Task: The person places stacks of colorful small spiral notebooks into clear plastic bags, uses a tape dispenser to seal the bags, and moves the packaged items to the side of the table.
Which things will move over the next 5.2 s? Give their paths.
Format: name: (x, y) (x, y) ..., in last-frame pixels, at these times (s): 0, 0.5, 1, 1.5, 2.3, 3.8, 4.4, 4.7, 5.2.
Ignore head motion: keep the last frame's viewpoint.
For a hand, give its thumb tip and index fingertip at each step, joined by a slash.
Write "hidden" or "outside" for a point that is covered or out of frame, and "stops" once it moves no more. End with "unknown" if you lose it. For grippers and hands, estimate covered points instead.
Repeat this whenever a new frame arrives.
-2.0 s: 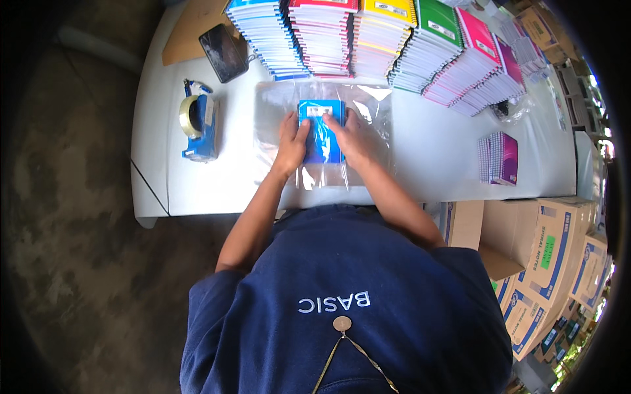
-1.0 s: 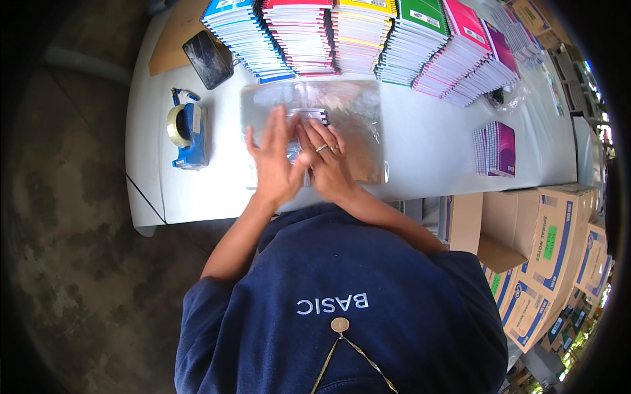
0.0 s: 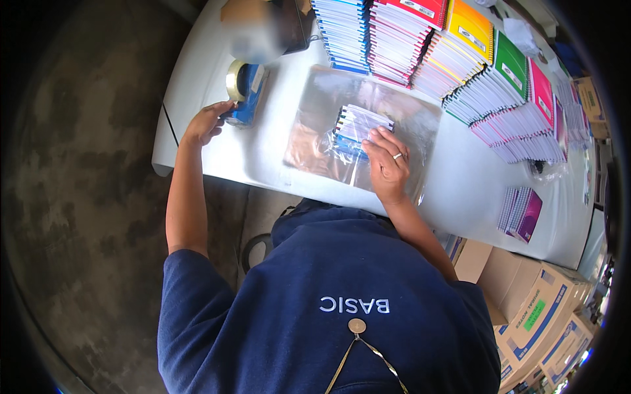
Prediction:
plastic-wrapped stack of spiral notebooks: (361, 132) (362, 131) (353, 131) (363, 120) (410, 117) (369, 115) (371, 120) (376, 116) (379, 117)
left hand: (227, 103)/(234, 110) (275, 94)/(284, 108) (345, 148)/(331, 162) (342, 124)/(335, 94) (342, 137)/(333, 112) (363, 123)/(358, 92) (370, 112)/(365, 110) (355, 128)/(354, 89) (374, 105)/(376, 99)
right hand: (367, 147)/(365, 146) (368, 149)/(366, 147) (369, 154)/(361, 129) (372, 147)/(386, 97) (411, 123)/(419, 87) (360, 137)/(381, 92) (370, 115)/(373, 111) (377, 138)/(390, 90) (374, 137)/(383, 106)

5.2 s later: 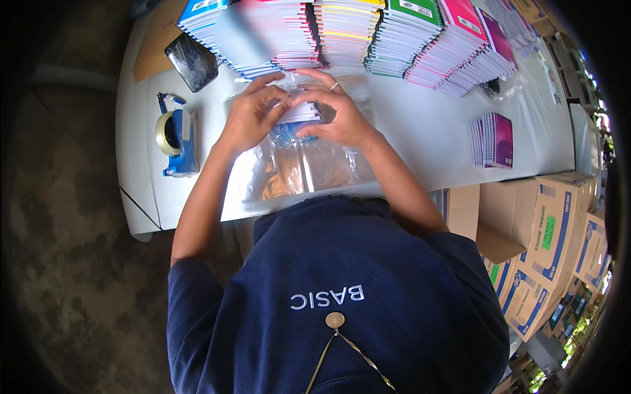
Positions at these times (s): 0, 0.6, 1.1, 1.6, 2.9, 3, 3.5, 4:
plastic-wrapped stack of spiral notebooks: (295, 116) (289, 124) (289, 122) (289, 123) (283, 128) (281, 126) (289, 125) (278, 122)
left hand: (289, 104)/(289, 99) (287, 100)/(282, 99) (203, 93)/(196, 86) (167, 159)/(177, 161) (235, 151)/(221, 153) (254, 154)/(228, 131) (269, 121)/(265, 103) (206, 123)/(209, 82)
right hand: (300, 136)/(295, 102) (288, 120)/(294, 114) (288, 116)/(300, 87) (293, 114)/(303, 85) (285, 126)/(291, 93) (284, 126)/(290, 92) (287, 153)/(297, 92) (329, 104)/(318, 65)

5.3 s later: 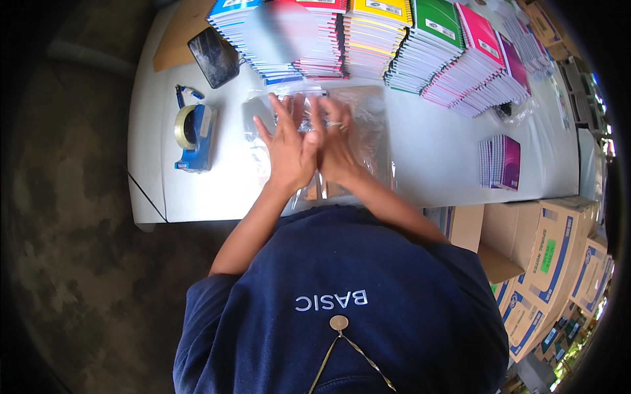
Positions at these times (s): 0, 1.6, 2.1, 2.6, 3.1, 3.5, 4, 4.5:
plastic-wrapped stack of spiral notebooks: (304, 113) (299, 113) (295, 116) (296, 115) (303, 112) (296, 117) (298, 144) (515, 150)
left hand: (314, 130)/(283, 95) (183, 169)/(193, 170) (294, 112)/(300, 134) (247, 138)/(237, 137) (172, 176)/(186, 177) (300, 117)/(310, 136) (267, 135)/(278, 136) (515, 139)/(506, 134)
right hand: (301, 132)/(312, 97) (312, 117)/(310, 118) (308, 127)/(306, 125) (321, 123)/(300, 112) (325, 119)/(312, 107) (323, 125)/(325, 92) (314, 166)/(308, 154) (529, 186)/(527, 178)

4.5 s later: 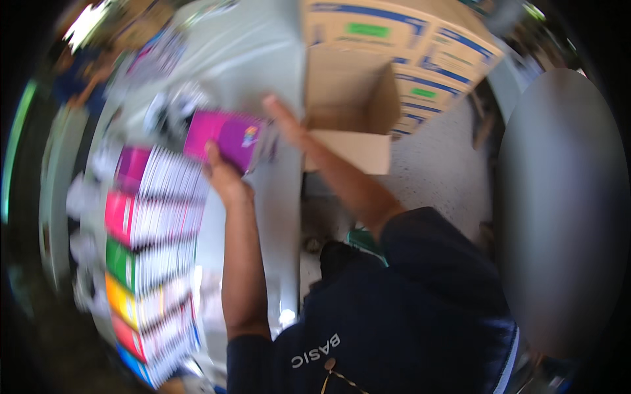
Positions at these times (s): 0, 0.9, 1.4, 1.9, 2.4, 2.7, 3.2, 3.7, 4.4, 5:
plastic-wrapped stack of spiral notebooks: (227, 141) (247, 131) stops
clear plastic bags: (247, 314) (247, 314) (244, 317) (242, 321) (239, 316) (239, 311) (236, 305) (237, 296) stops
bunch of assorted spiral notebooks: hidden hidden hidden hidden hidden hidden (141, 154) (139, 163) (201, 198) (220, 209)
left hand: (212, 148)/(216, 146) (225, 211)/(210, 208) (260, 338)/(241, 351) (263, 333)/(247, 349) (266, 322)/(241, 331) (258, 288)/(234, 292) (262, 269)/(236, 269) (144, 206)/(120, 198) (144, 204)/(143, 203) (152, 195)/(127, 196)
right hand: (270, 102)/(265, 100) (300, 116)/(296, 114) (257, 287)/(236, 276) (242, 278)/(229, 272) (244, 268)/(228, 264) (257, 268)/(240, 262) (250, 245)/(229, 237) (155, 164)/(142, 168) (208, 140)/(196, 126) (220, 201)/(210, 201)

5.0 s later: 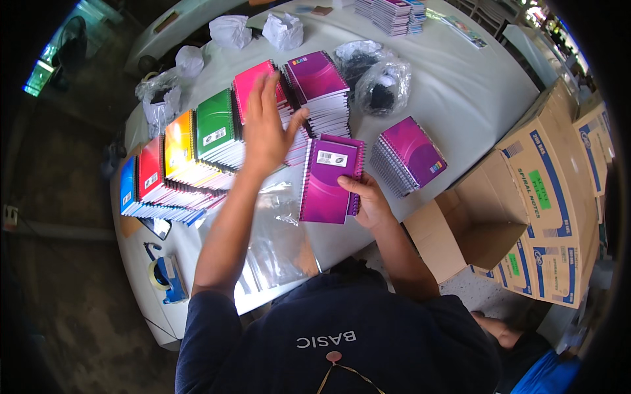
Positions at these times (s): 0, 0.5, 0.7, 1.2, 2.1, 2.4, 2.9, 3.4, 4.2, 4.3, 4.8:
clear plastic bags: (266, 241) (266, 241) (266, 241) (266, 241) (266, 241) (266, 241) (266, 241) (266, 241) (251, 247) (252, 245) (239, 259)
bunch of assorted spiral notebooks: (331, 179) (329, 181) (314, 186) (296, 198) (321, 200) (320, 208) (353, 218) (376, 235) (330, 224) (331, 222) (281, 231)
green spiral notebook: (215, 121) (217, 105) (209, 130) (236, 153) (230, 152) (304, 202) (355, 217) hidden hidden hidden hidden
green spiral notebook: hidden hidden hidden hidden (270, 114) (270, 114) (285, 116) (379, 232) (322, 201) (324, 197) (264, 215)
pink spiral notebook: hidden (329, 213) (329, 213) (329, 213) (329, 213) (329, 213) (329, 213) (339, 204) (328, 232) (327, 231) (272, 245)
left hand: (302, 111)/(281, 86) (255, 149)/(249, 120) (214, 161)/(201, 142) (212, 187)/(208, 178) (227, 181)/(215, 173) (303, 226)/(287, 214) (267, 145)/(271, 129) (344, 222)/(332, 200) (283, 243)/(284, 240) (259, 241)/(255, 239) (259, 266)/(236, 249)
right hand: (342, 179)/(333, 167) (339, 170)/(323, 166) (323, 174)/(307, 170) (301, 183)/(291, 179) (326, 189)/(318, 184) (333, 200)/(321, 194) (362, 215)/(351, 206) (384, 242)/(375, 229) (340, 219)/(329, 214) (340, 218)/(329, 212) (285, 226)/(274, 222)

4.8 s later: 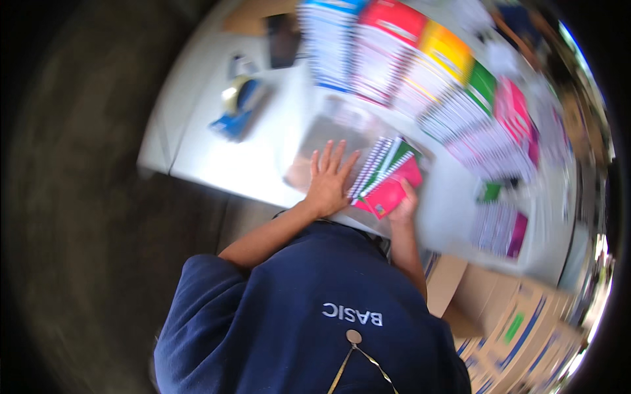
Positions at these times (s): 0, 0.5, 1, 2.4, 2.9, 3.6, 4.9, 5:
clear plastic bags: (340, 158) (340, 158) (340, 158) (340, 158) (360, 171) (344, 152) (399, 159) (399, 159)
bunch of assorted spiral notebooks: (387, 177) (402, 170) (395, 183) (456, 242) (437, 226) (399, 186) (415, 162) (426, 153)
green spiral notebook: (399, 156) (400, 158) (400, 161) hidden hidden (411, 163) hidden hidden
pink spiral notebook: (392, 187) (405, 177) (402, 190) hidden hidden (404, 192) (428, 161) (440, 154)
black standing fan: hidden (186, 382) (201, 379) hidden hidden hidden hidden hidden
left hand: (351, 186)/(352, 153) (177, 301)/(162, 310) (215, 288)/(198, 280) (292, 136)/(278, 111) (330, 186)/(325, 152) (361, 174)/(363, 145) (401, 140)/(415, 100) (433, 101)/(455, 67)
right hand: (407, 182)/(396, 168) (417, 169)/(401, 163) (414, 180)/(400, 168) (468, 238)/(472, 198) (454, 234)/(446, 199) (412, 191)/(407, 181) (412, 167)/(417, 148) (430, 158)/(431, 142)

